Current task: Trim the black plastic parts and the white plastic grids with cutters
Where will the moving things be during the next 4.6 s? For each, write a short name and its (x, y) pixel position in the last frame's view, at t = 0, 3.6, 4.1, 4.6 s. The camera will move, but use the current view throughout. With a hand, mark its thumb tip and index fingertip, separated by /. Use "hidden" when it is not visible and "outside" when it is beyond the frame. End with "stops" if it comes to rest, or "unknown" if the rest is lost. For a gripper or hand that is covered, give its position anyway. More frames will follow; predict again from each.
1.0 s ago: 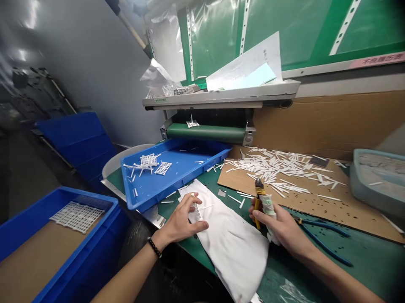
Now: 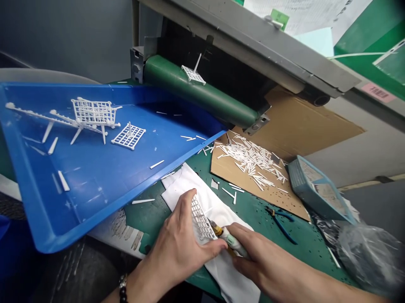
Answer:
yellow-handled cutters: (225, 237) hidden hidden (238, 222)
white plastic grid: (128, 136) (128, 136) (131, 140) (190, 233)
left hand: (218, 241)/(194, 190) (127, 145)/(126, 133) (116, 147)/(124, 142) (185, 204)/(202, 206)

